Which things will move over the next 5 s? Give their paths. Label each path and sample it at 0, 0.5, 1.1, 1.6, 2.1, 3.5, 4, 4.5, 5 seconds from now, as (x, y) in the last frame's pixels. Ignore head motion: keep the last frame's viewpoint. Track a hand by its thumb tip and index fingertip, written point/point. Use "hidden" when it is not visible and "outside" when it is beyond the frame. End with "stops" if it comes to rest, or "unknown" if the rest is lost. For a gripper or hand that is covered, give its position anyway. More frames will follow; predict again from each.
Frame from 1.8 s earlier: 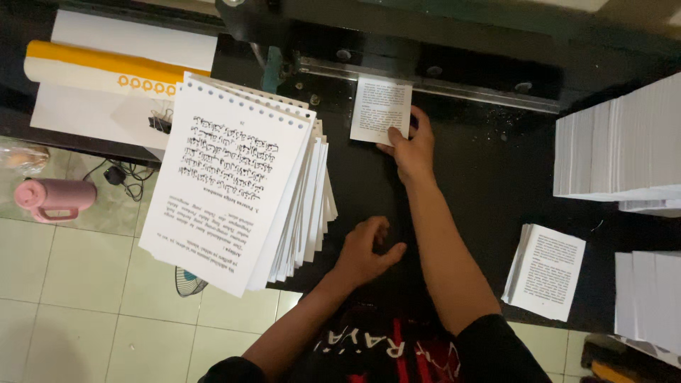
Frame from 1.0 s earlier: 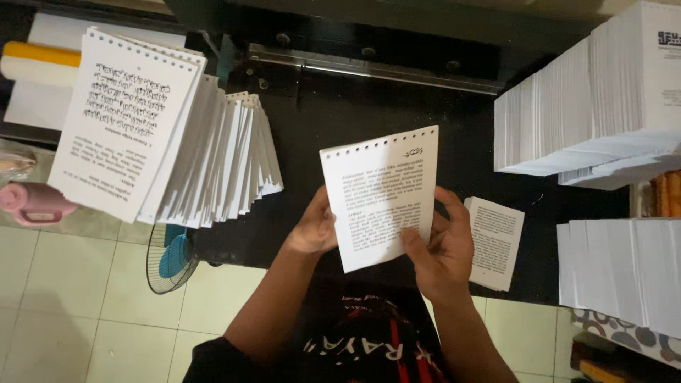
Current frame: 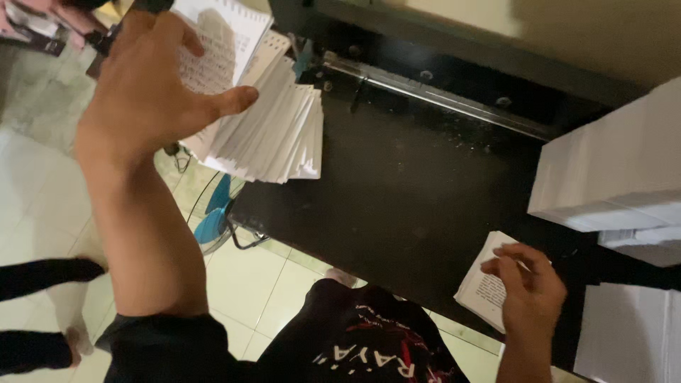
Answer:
bundle of printed pages with short heading: (218, 48) (219, 83) stops
bundle of printed pages with paragraphs: (487, 283) (487, 283) (503, 282) (501, 279) (479, 262) (441, 235) (396, 173) (377, 121) (381, 107)
right hand: (504, 265)/(502, 259) (556, 329)/(565, 319) (527, 316)/(545, 305) (517, 316)/(535, 303) (482, 277)/(520, 255) (434, 237)/(442, 234) (405, 207)/(428, 188) (381, 145)/(402, 132) (380, 125)/(402, 113)

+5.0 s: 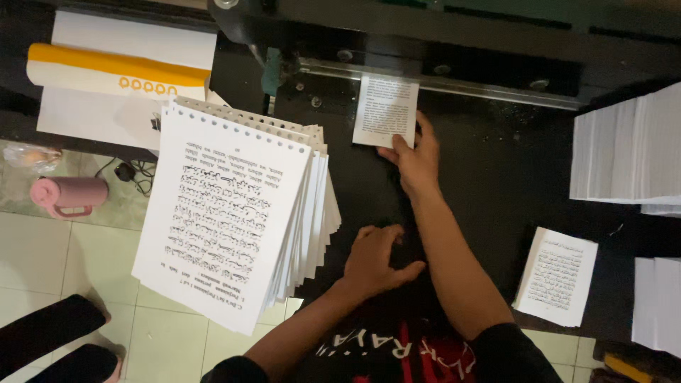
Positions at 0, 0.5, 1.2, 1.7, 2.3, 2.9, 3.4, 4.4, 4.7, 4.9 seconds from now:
bundle of printed pages with paragraphs: (385, 110) (387, 109) (388, 110) (446, 186) (463, 297) (191, 174) (244, 148) hidden hidden hidden
bundle of pages with Arabic text: (558, 276) (558, 276) (558, 276) (558, 276) (558, 276) (558, 276) (558, 276) (546, 279) (539, 267) (516, 260)
left hand: (423, 270)/(404, 242) (426, 268)/(409, 239) (428, 271)/(409, 240) (394, 255)/(404, 239) outside (294, 313)/(192, 285) (357, 266)/(262, 242) (552, 290)/(538, 266) (535, 285)/(536, 268) (518, 281)/(524, 271)
right hand: (399, 143)/(420, 120) (399, 141)/(421, 120) (402, 144)/(424, 120) (471, 245)/(502, 203) (535, 366)/(544, 294) (566, 294)/(550, 291) (608, 310)/(594, 307) (583, 325)/(601, 309) (586, 324)/(638, 306) (544, 304)/(597, 268)

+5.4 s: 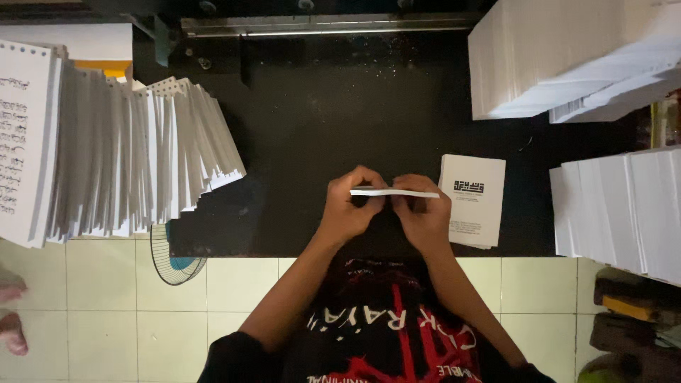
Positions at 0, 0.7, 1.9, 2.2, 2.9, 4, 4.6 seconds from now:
bundle of pages with Arabic text: (394, 194) (391, 183) (285, 95) (261, 73) (269, 60) (267, 59) (295, 106)
left hand: (387, 200)/(382, 194) (385, 191)/(372, 186) (284, 166)/(278, 161) (292, 189)/(280, 173) (303, 196)/(294, 178) (307, 191)/(298, 180) (291, 192)/(293, 184)
right hand: (392, 198)/(397, 192) (392, 192)/(395, 184) (301, 128)/(319, 97) (275, 101)/(297, 75) (278, 82)/(299, 56) (277, 81)/(299, 54) (309, 148)/(334, 104)

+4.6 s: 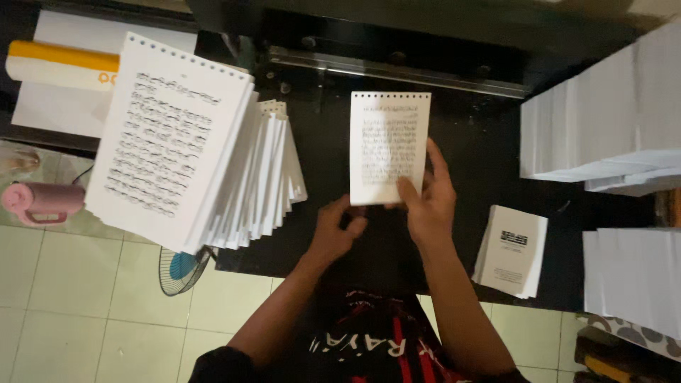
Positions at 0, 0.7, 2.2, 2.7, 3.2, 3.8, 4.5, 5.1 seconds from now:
bundle of pages with Arabic text: (389, 147) (426, 263) hidden hidden hidden hidden (148, 155) (148, 155)
bundle of pages with black logo: (513, 251) (513, 251) (513, 251) (509, 253) (509, 253) (461, 229) (437, 231) (377, 172)
left hand: (367, 224)/(366, 215) (407, 331)/(458, 262) (521, 277)/(495, 237) (512, 264)/(496, 240) (514, 263)/(504, 241) (457, 248)/(460, 232) (430, 239)/(427, 231) (377, 197)/(373, 189)
right hand: (402, 187)/(429, 151) (451, 293)/(473, 235) (547, 288)/(562, 275) (538, 285)/(552, 271) (535, 285)/(550, 269) (500, 265)/(547, 235) (436, 238)/(450, 231) (400, 216)/(418, 186)

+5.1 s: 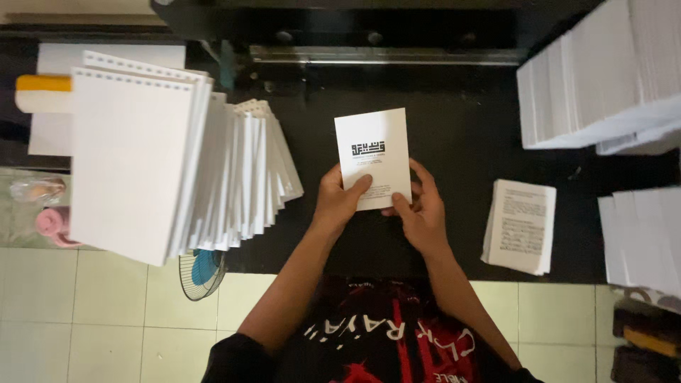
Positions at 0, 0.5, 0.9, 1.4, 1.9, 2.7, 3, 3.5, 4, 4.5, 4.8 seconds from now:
bundle of pages with black logo: (373, 159) (332, 96) (334, 85) (334, 87) (335, 88) (401, 200) (410, 232) (125, 146) (133, 159) stops
bundle of pages with mixed Latin and Arabic text: (522, 227) (522, 227) (522, 227) (522, 227) (522, 227) (522, 227) (522, 227) (522, 227) (522, 227) (518, 226) (502, 225)
left hand: (373, 183)/(369, 175) (367, 218)/(352, 198) (375, 219)/(360, 199) (377, 218)/(362, 200) (377, 220)/(360, 201) (364, 243)/(403, 193) (397, 328)/(445, 215) (190, 207)/(98, 178) (379, 218)/(341, 169) (541, 251)/(507, 220) (509, 237)/(497, 219)
right hand: (398, 200)/(414, 168) (346, 127)/(363, 105) (346, 113)/(363, 92) (346, 110)/(362, 89) (348, 114)/(364, 92) (437, 247)/(458, 199) (444, 272)/(454, 218) (508, 222)/(497, 220) (581, 248)/(588, 236) (556, 259)/(568, 246) (542, 260)/(555, 246)

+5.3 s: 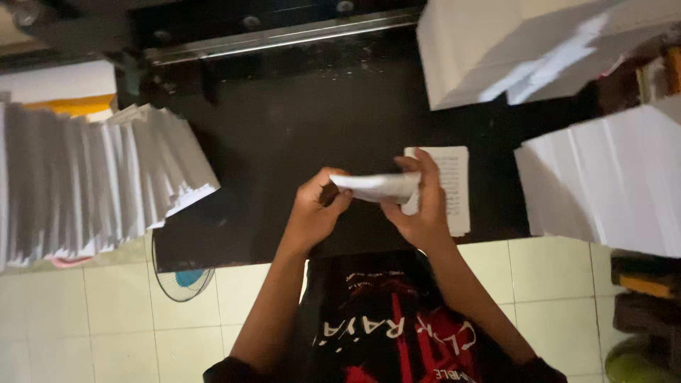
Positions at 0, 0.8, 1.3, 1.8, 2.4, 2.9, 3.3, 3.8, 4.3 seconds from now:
bundle of pages with mixed Latin and Arabic text: (375, 187) (369, 189) (310, 149) (259, 105) (236, 82) (237, 79) (235, 80) (240, 91) (244, 179)
left hand: (353, 199)/(354, 189) (350, 193)/(340, 191) (302, 171)/(296, 160) (251, 185)/(239, 179) (266, 202)/(255, 186) (267, 198)/(260, 184) (264, 198)/(256, 186) (257, 194)/(251, 183) (174, 239)/(214, 168)
right hand: (385, 207)/(416, 160) (366, 194)/(366, 191) (332, 190)/(350, 158) (271, 140)/(285, 115) (241, 106)/(258, 84) (239, 104)/(258, 82) (239, 104)/(256, 82) (247, 126)/(264, 98) (267, 221)/(283, 173)

